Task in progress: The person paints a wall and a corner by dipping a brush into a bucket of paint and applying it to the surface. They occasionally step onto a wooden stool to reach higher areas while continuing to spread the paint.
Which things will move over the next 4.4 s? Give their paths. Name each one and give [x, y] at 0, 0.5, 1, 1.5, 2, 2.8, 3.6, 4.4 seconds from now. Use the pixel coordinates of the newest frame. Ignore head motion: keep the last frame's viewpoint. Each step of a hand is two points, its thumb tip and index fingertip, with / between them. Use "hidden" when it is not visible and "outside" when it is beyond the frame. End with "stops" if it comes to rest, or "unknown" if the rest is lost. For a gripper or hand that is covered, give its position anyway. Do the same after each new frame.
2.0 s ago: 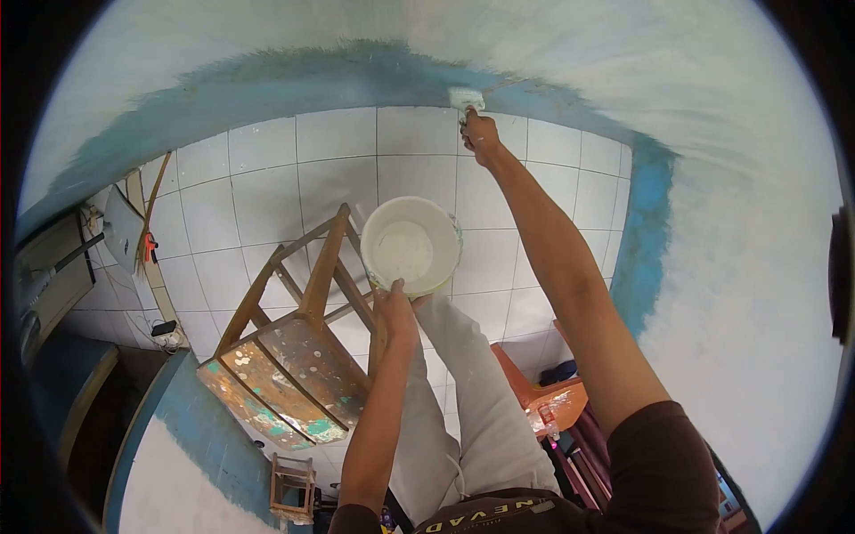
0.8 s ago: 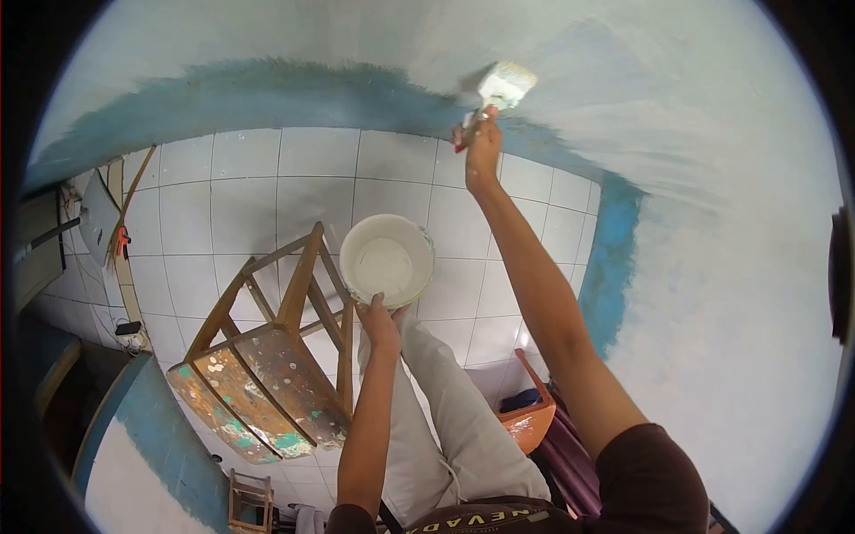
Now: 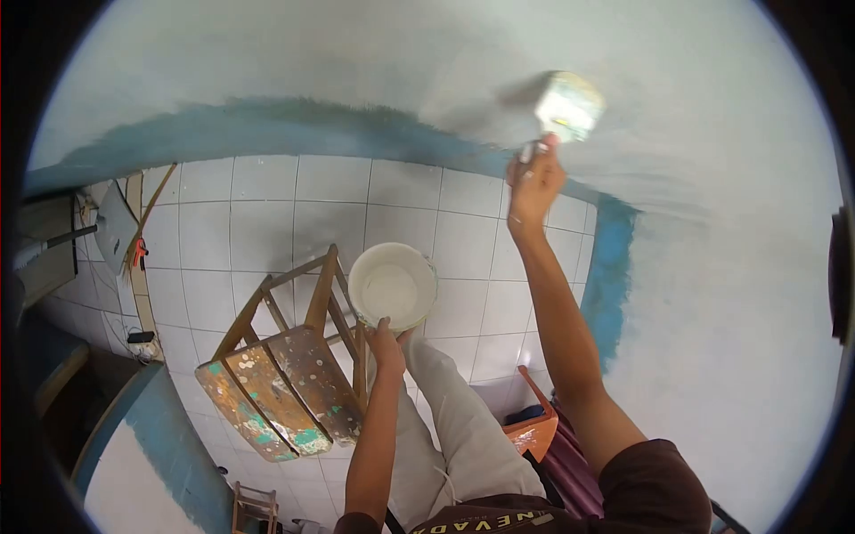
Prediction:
white plastic paint bucket: [393, 287] [396, 294] [389, 293] [397, 308] [388, 307] [395, 304] [394, 298] [426, 329]
wide white paintbrush: [565, 115] [476, 140] [442, 165] [631, 90] [468, 139] [437, 154] [447, 134] [760, 271]
left hand: [389, 318]/[372, 310] [394, 323]/[380, 315] [382, 322]/[367, 314] [381, 338]/[364, 321] [373, 337]/[356, 317] [385, 330]/[371, 324] [383, 326]/[373, 320] [377, 369]/[354, 327]
right hand: [540, 137]/[515, 161] [476, 144]/[463, 171] [444, 159]/[437, 182] [613, 114]/[579, 163] [466, 143]/[454, 167] [435, 159]/[425, 179] [441, 148]/[429, 166] [762, 344]/[695, 384]

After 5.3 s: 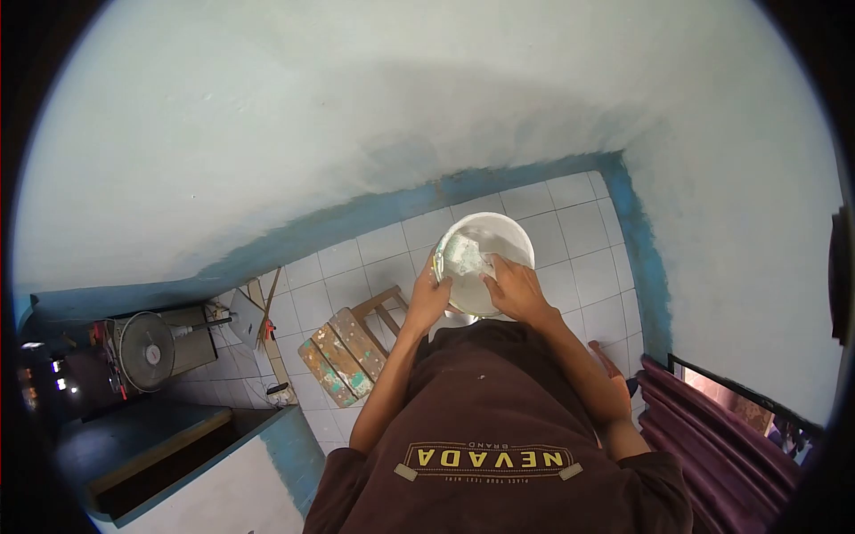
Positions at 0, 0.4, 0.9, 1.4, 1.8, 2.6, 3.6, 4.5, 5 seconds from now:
white plastic paint bucket: [485, 262] [515, 245] [532, 264] [540, 277] [541, 273] [541, 266] [528, 267] [546, 282] [529, 288]
wide white paintbrush: [469, 258] [508, 241] [526, 255] [521, 267] [526, 265] [525, 266] [532, 251] [533, 271] [518, 296]
left hand: [448, 282]/[444, 247] [480, 265]/[473, 230] [502, 285]/[495, 246] [508, 298]/[502, 262] [509, 295]/[502, 258] [510, 287]/[502, 251] [502, 294]/[491, 262] [511, 301]/[507, 268] [496, 300]/[491, 270]
right hand: [486, 278]/[491, 262] [523, 260]/[525, 242] [538, 270]/[542, 254] [533, 282]/[537, 270] [534, 282]/[537, 271] [537, 275]/[542, 266] [542, 279]/[541, 265] [542, 294]/[538, 282] [540, 300]/[532, 292]

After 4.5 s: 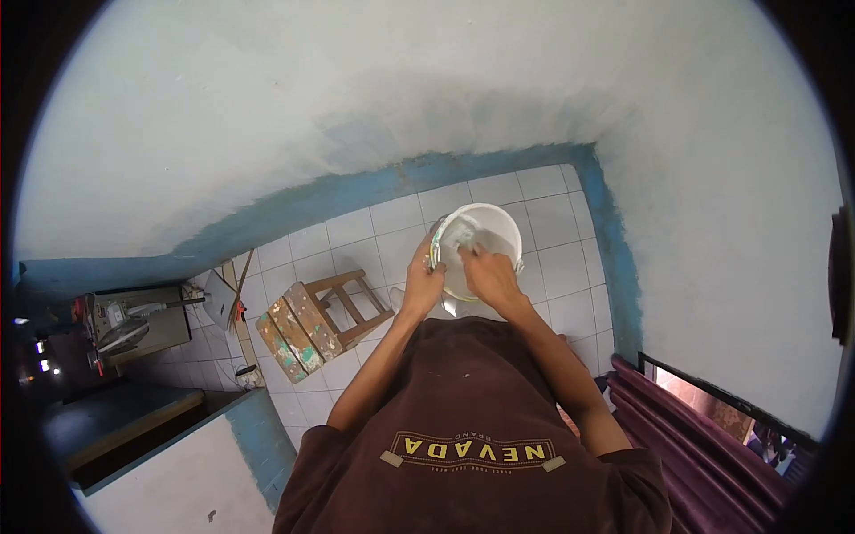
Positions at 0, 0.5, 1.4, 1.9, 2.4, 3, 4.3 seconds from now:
white plastic paint bucket: [477, 250] [459, 255] [471, 240] [474, 244] [463, 234] [475, 233] [455, 238]
wide white paintbrush: [462, 238] [445, 261] [459, 227] [459, 236] [456, 231] stops
left hand: [438, 268]/[436, 234] [423, 266]/[419, 235] [431, 262]/[428, 224] [441, 260]/[438, 228] [437, 255]/[430, 226] [439, 250]/[434, 218] [429, 250]/[424, 233]
right hand: [472, 262]/[468, 249] [469, 267]/[460, 258] [468, 249]/[468, 239] [468, 254]/[467, 243] [470, 247]/[467, 238] [468, 240]/[465, 227] [469, 243]/[473, 228]

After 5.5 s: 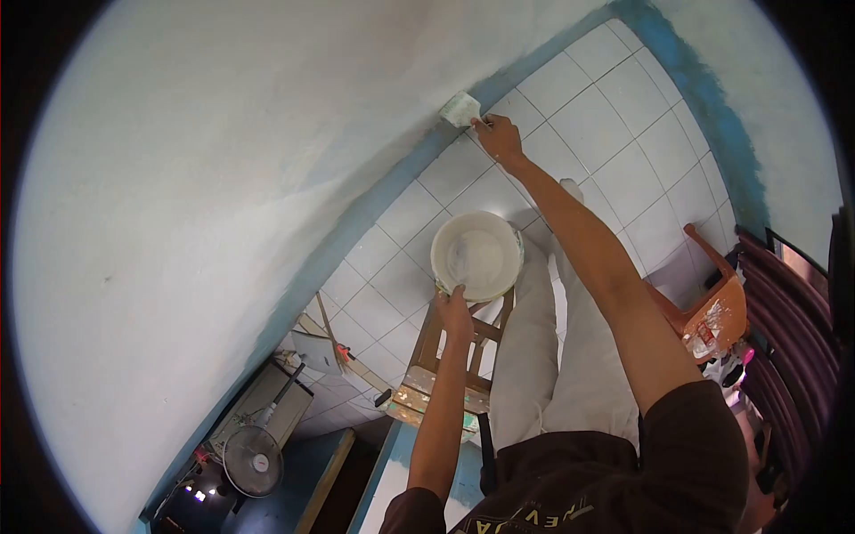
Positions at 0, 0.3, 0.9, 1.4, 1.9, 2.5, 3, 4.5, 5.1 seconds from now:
white plastic paint bucket: [477, 256] [478, 260] [492, 264] [493, 255] [493, 262] [497, 254] [504, 253] [511, 241] [504, 244]
wide white paintbrush: [465, 113] [450, 94] [478, 111] [440, 92] [467, 106] [467, 106] [469, 86] [490, 98] [481, 20]
left hand: [463, 286]/[451, 273] [465, 290]/[454, 281] [481, 293]/[467, 283] [482, 286]/[471, 278] [484, 292]/[472, 284] [486, 283]/[473, 276] [494, 283]/[480, 275] [505, 271]/[488, 263] [492, 277]/[478, 267]
right hand: [471, 123]/[481, 132] [472, 109]/[482, 129] [483, 118]/[495, 130] [464, 113]/[474, 125] [474, 114]/[488, 131] [476, 114]/[478, 119] [480, 99]/[497, 126] [494, 102]/[504, 116] [503, 53]/[516, 85]

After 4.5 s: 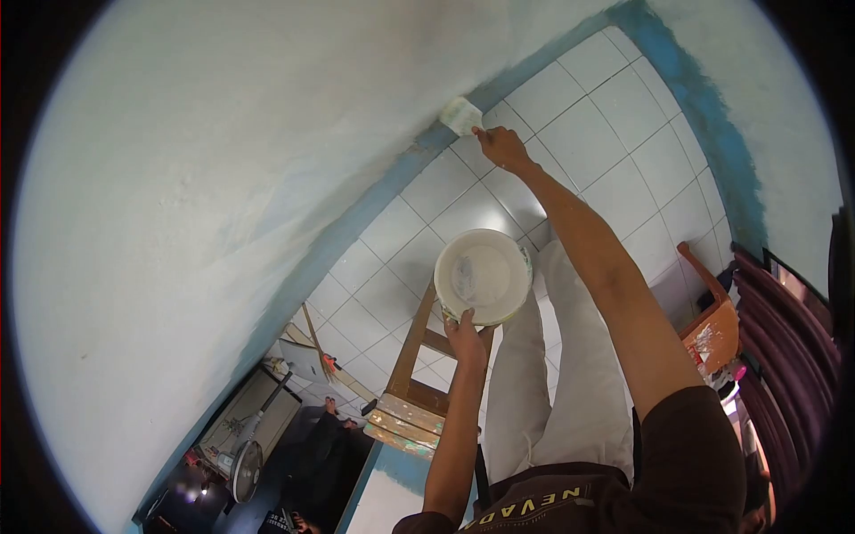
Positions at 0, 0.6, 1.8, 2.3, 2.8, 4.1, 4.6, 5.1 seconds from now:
white plastic paint bucket: [482, 276] [473, 281] [471, 287] [458, 301] [464, 303] [469, 291] [486, 272] [483, 279]
wide white paintbrush: [465, 120] [426, 47] [450, 121] [310, 147] [429, 147] [410, 105] [483, 124] [440, 53]
left hand: [474, 310]/[459, 298] [459, 317]/[446, 303] [457, 321]/[443, 306] [449, 334]/[436, 319] [457, 332]/[444, 320] [458, 322]/[444, 308] [475, 303]/[462, 292] [474, 311]/[462, 296]
right hand: [469, 125]/[481, 140] [449, 90]/[471, 125] [457, 136]/[470, 149] [335, 196]/[385, 239] [436, 157]/[451, 180] [429, 132]/[464, 177] [484, 119]/[503, 139] [458, 96]/[481, 136]

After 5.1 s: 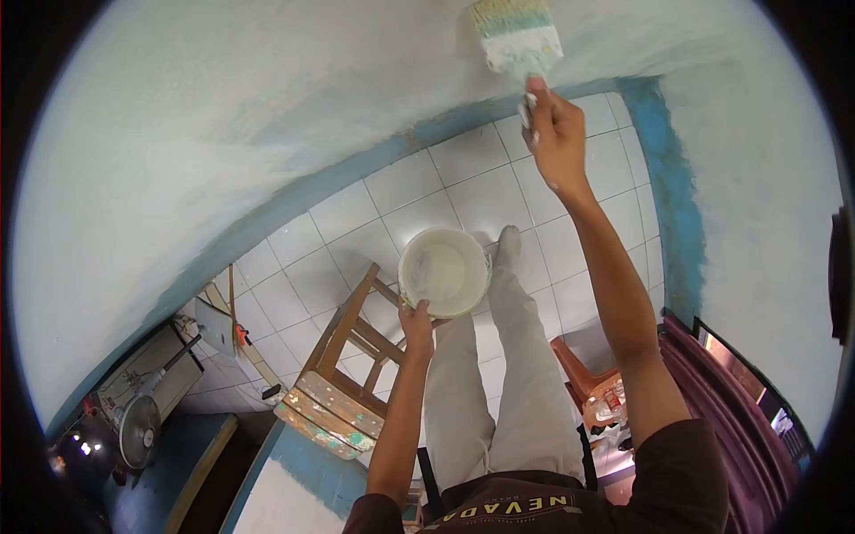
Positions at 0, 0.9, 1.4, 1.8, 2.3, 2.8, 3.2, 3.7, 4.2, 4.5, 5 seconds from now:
white plastic paint bucket: [444, 272] [459, 263] [482, 257] [518, 246] [519, 246] [488, 248] [425, 271] [403, 272] [376, 289] [383, 313] [460, 378]
wide white paintbrush: [522, 49] [510, 61] [513, 121] [603, 48] [568, 91] [603, 6] [515, 63] [486, 82] [534, 26] [497, 403] [412, 397]
left hand: [429, 302]/[417, 285] [446, 296]/[431, 281] [469, 286]/[455, 273] [502, 277]/[487, 259] [498, 289]/[475, 265] [463, 305]/[438, 275] [411, 330]/[384, 301] [372, 327]/[353, 296] [343, 335]/[326, 301] [336, 364]/[316, 308] [379, 411]/[352, 331]
right hand: [522, 87]/[518, 128] [520, 94]/[518, 133] [515, 130]/[515, 143] [617, 69]/[616, 107] [573, 96]/[571, 122] [628, 41]/[608, 77] [522, 76]/[529, 119] [494, 100]/[495, 125] [552, 90]/[536, 139] [534, 440]/[517, 395] [479, 426]/[452, 398]

